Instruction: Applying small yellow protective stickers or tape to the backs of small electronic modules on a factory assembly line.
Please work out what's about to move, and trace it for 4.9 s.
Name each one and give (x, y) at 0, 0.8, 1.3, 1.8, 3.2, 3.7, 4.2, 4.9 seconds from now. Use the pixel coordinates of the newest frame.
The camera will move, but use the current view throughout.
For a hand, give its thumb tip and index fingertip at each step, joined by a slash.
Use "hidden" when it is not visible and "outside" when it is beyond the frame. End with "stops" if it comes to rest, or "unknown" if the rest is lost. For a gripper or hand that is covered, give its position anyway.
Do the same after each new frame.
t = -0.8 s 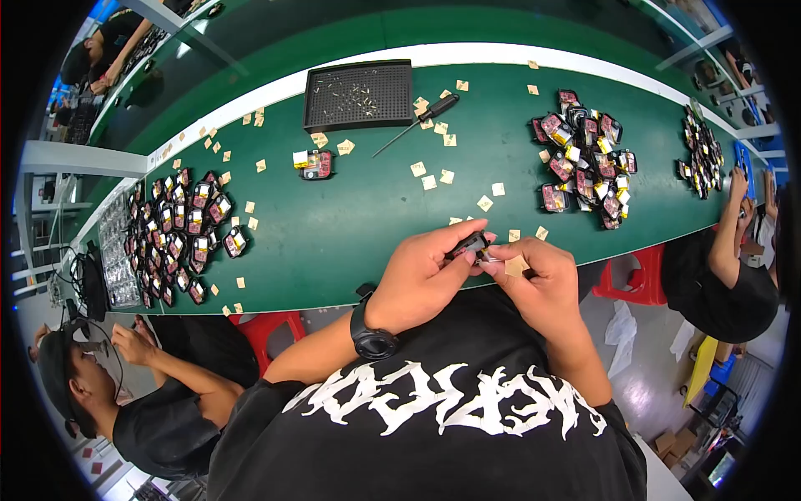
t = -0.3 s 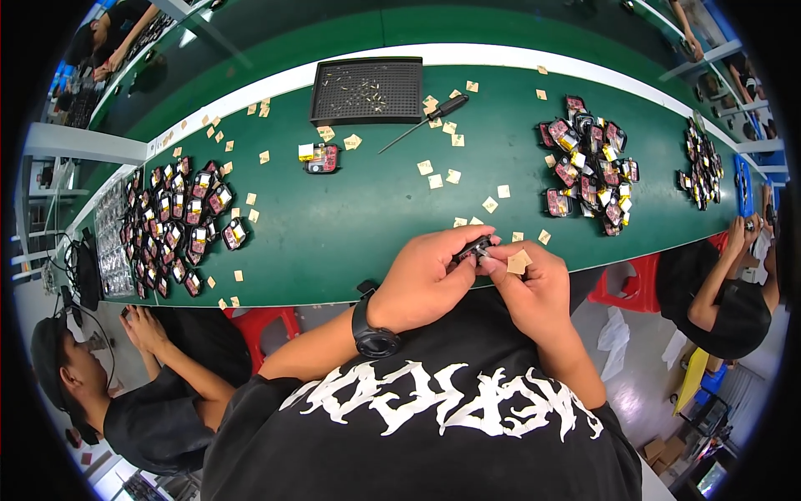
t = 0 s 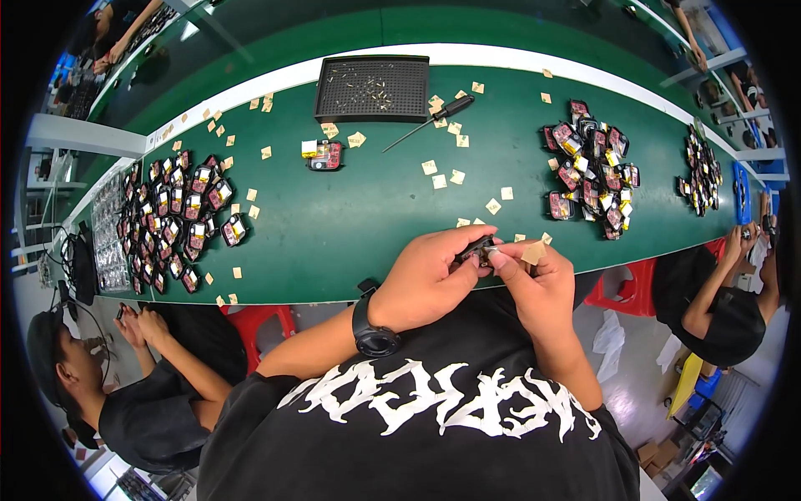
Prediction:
black electronic module with red circuit board: (477, 250) (479, 252) (479, 259) (476, 256) (505, 297) (503, 275) (503, 266) (501, 260)
small tan square of sticker backing paper: (533, 253) (525, 269) (524, 234) (525, 245) (564, 342) hidden hidden hidden
left hand: (471, 261)/(489, 232) (469, 261)/(490, 235) (467, 269)/(494, 237) (474, 266)/(482, 249) (466, 309)/(519, 271) (486, 288)/(517, 252) (494, 277)/(514, 247) (494, 273)/(508, 242)
right hand: (497, 258)/(493, 252) (486, 266)/(489, 259) (486, 260)/(492, 252) (490, 260)/(493, 260) (556, 340)/(560, 325) (639, 337)/(632, 347) (649, 321)/(640, 318) (639, 306)/(642, 302)

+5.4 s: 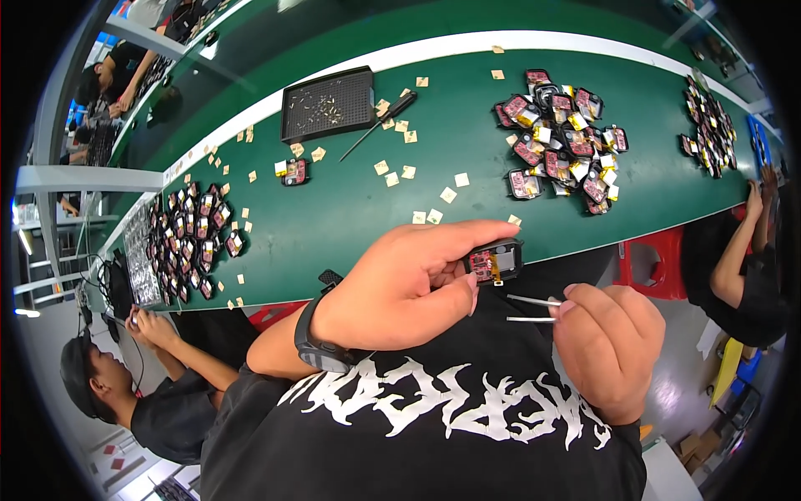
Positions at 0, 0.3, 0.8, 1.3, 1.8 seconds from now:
black electronic module with red circuit board: (494, 262) (495, 264) (487, 271) (480, 274) (473, 284)
metal tweezers: (541, 311) (530, 292) (502, 302) (494, 304) (487, 314)
left hand: (452, 281)/(504, 233) (470, 269)/(512, 235) (471, 261)/(506, 240) (461, 267)/(497, 249) (457, 272)/(493, 259)
right hand: (560, 314)/(570, 305) (559, 295)/(567, 290) (527, 299)/(530, 296) (523, 304)/(524, 300) (514, 315)/(516, 312)

